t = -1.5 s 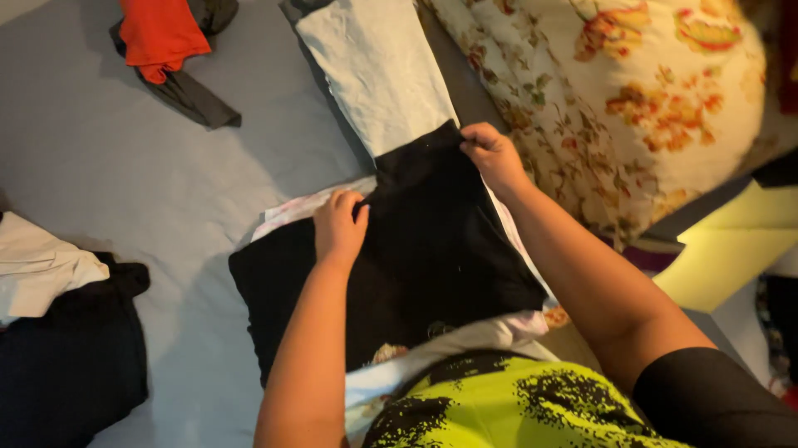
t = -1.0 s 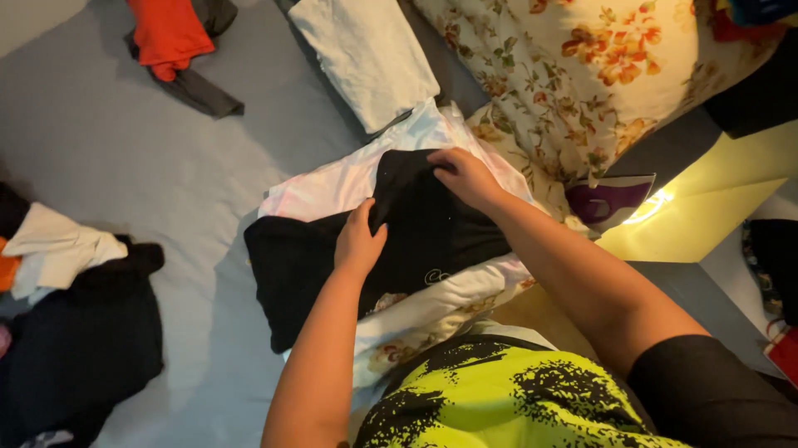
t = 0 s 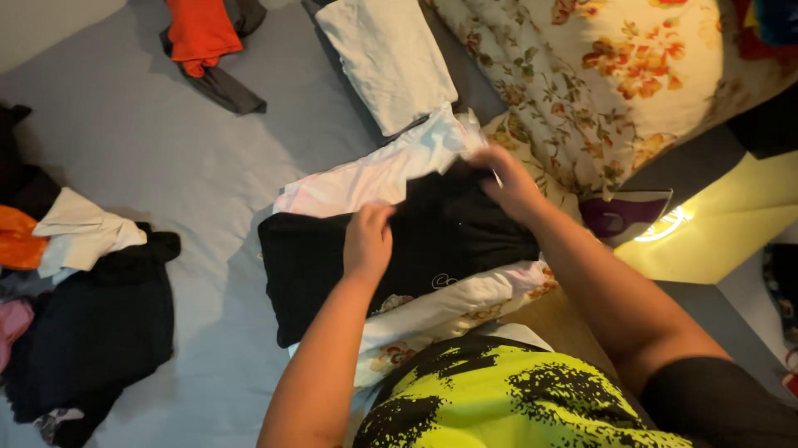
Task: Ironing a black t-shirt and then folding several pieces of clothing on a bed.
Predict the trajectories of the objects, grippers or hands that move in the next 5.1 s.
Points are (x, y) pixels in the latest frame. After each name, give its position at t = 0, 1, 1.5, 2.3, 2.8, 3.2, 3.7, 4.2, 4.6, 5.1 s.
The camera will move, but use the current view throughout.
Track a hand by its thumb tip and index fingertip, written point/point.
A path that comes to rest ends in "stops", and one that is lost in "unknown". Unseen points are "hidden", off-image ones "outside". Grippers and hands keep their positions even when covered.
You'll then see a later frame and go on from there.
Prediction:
black t-shirt with floral print: (409, 249) (384, 267) (383, 247) (367, 255) (381, 266) (397, 267) (412, 265) (401, 275) (406, 269) (424, 261)
left hand: (387, 225)/(390, 205) (327, 254)/(326, 248) (317, 244)/(319, 238) (300, 300)/(295, 287) (341, 277)/(342, 268) (452, 260)/(456, 250) (452, 260)/(453, 243) (426, 247)/(426, 234) (434, 246)/(426, 230) (427, 208)/(425, 201)
right hand: (488, 188)/(473, 162) (448, 249)/(443, 244) (367, 253)/(361, 247) (378, 270)/(373, 264) (450, 228)/(451, 224) (501, 176)/(514, 178) (519, 200)/(509, 189) (494, 234)/(498, 230) (505, 229)/(505, 211) (498, 180)/(505, 174)

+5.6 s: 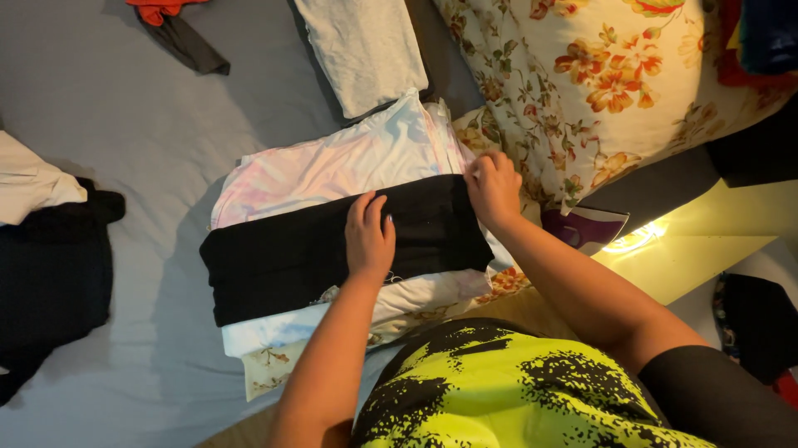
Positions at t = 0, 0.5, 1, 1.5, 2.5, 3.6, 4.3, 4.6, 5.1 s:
black t-shirt with floral print: (339, 249) (322, 258) (325, 259) (325, 259) (318, 278) (405, 246) (391, 258) (389, 258) (326, 313)
left hand: (387, 216)/(381, 199) (399, 264)/(381, 226) (334, 283)/(313, 249) (268, 267)/(251, 251) (225, 262)/(229, 245) (427, 276)/(423, 249) (351, 306)/(345, 271) (344, 260)/(344, 241) (311, 310)/(285, 267)
right hand: (466, 176)/(471, 170) (416, 263)/(420, 217) (337, 294)/(333, 255) (286, 309)/(280, 270) (268, 281)/(272, 247) (469, 234)/(469, 200) (468, 236)/(466, 204) (446, 263)/(446, 246) (384, 249)/(367, 242)

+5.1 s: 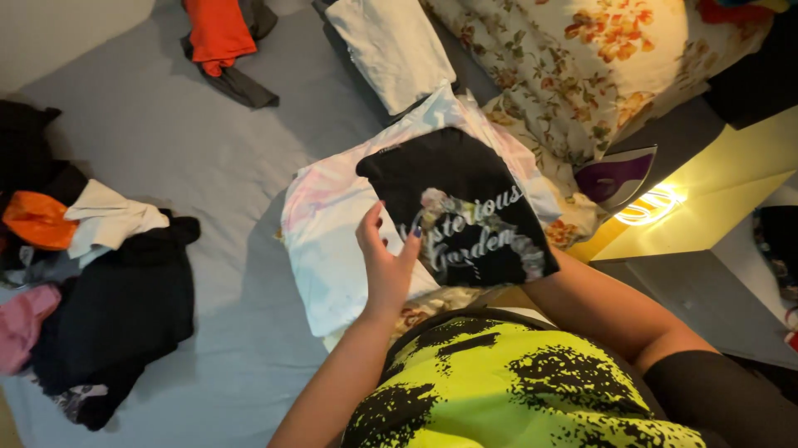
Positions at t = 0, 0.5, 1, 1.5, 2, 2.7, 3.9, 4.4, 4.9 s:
black t-shirt with floral print: (459, 209) (413, 220) (447, 198) outside outside outside stops
left hand: (428, 237)/(400, 203) (408, 274)/(384, 258) (412, 229)/(412, 206) (374, 25)/(366, 21) (392, 89)/(387, 92) (376, 158)/(364, 148) (351, 137)/(334, 128) stops
right hand: (474, 178)/(452, 185) (470, 236)/(467, 225) (497, 188)/(489, 155) outside (443, 53)/(443, 36) (374, 142)/(367, 129) (350, 135)/(345, 112) stops

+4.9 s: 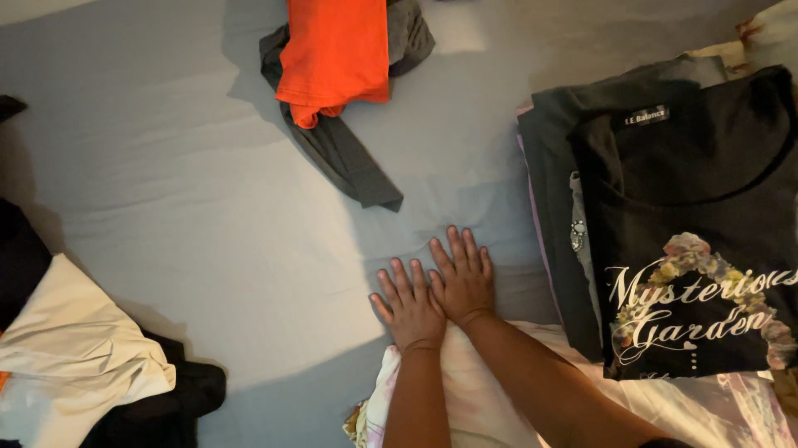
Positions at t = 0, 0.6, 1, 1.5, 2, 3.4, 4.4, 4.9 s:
red-orange long-sleeve top: (334, 52) (334, 52) (334, 52) (334, 52) (334, 52) (444, 311) outside outside
left hand: (430, 283)/(414, 260) (432, 284)/(415, 260) (430, 284)/(415, 262) (431, 285)/(414, 263) (430, 286)/(413, 263) outside outside outside
right hand: (432, 273)/(435, 241) (433, 275)/(436, 243) (433, 275)/(436, 243) (432, 275)/(434, 242) (431, 275)/(433, 242) (432, 274)/(435, 241) outside outside

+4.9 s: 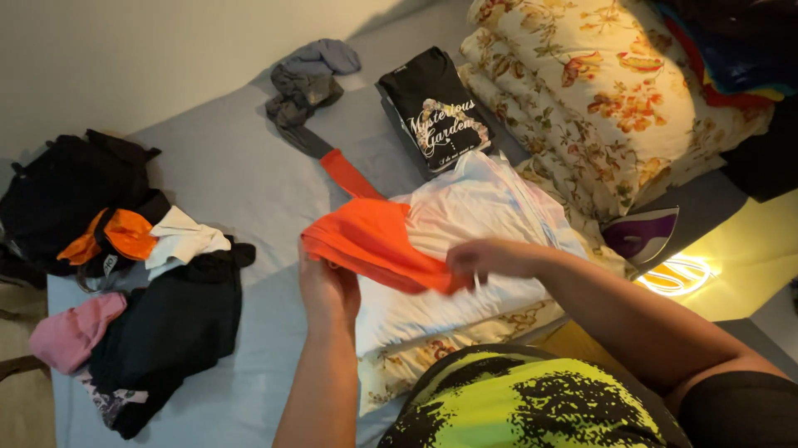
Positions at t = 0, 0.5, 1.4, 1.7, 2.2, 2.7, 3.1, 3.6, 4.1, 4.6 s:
red-orange long-sleeve top: (372, 243) (404, 135) (440, 305) (443, 274) (500, 329) outside (512, 388) (494, 352) (423, 319) (400, 279)
left hand: (314, 236)/(320, 226) (258, 154)/(281, 134) (405, 263)/(392, 256) (409, 240)/(398, 234) (473, 360)/(461, 362) outside (421, 388)/(396, 397) (398, 430)/(365, 427) (297, 238)/(287, 242) (390, 261)/(371, 239)
right hand: (458, 280)/(459, 285) (533, 89)/(533, 79) (467, 265)/(461, 244) (498, 236)/(499, 229) (590, 310)/(587, 293) (746, 432)/(744, 395) (633, 266)/(643, 277) (672, 294)/(635, 272) (479, 200)/(484, 185) (429, 214)/(427, 198)

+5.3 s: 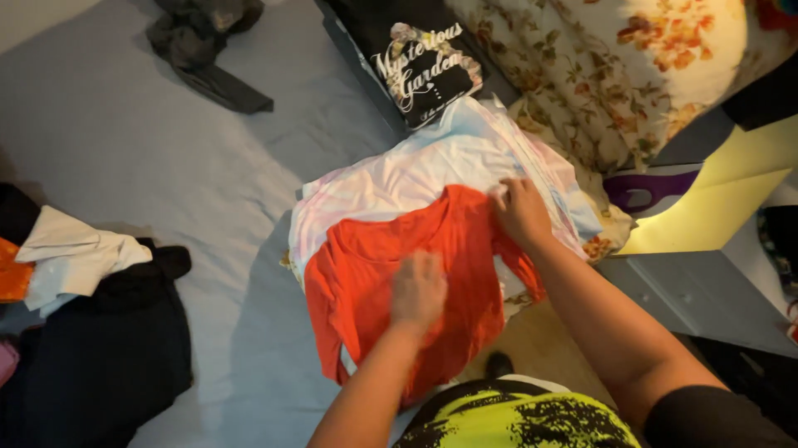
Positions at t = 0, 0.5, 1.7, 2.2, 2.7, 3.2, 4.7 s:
red-orange long-sleeve top: (411, 286) (406, 293) (447, 311) (458, 324) outside (521, 343) (463, 282)
left hand: (443, 280)/(437, 255) (503, 319)/(501, 307) (427, 266)/(412, 250) (380, 316)/(362, 310) outside (384, 348)/(342, 354) (453, 287)/(435, 263)
right hand: (490, 196)/(499, 181) (459, 223)/(462, 204) (514, 242)/(510, 218) (541, 250)/(540, 228) (707, 363)/(708, 340) (586, 187)/(606, 154) (481, 267)/(470, 230)

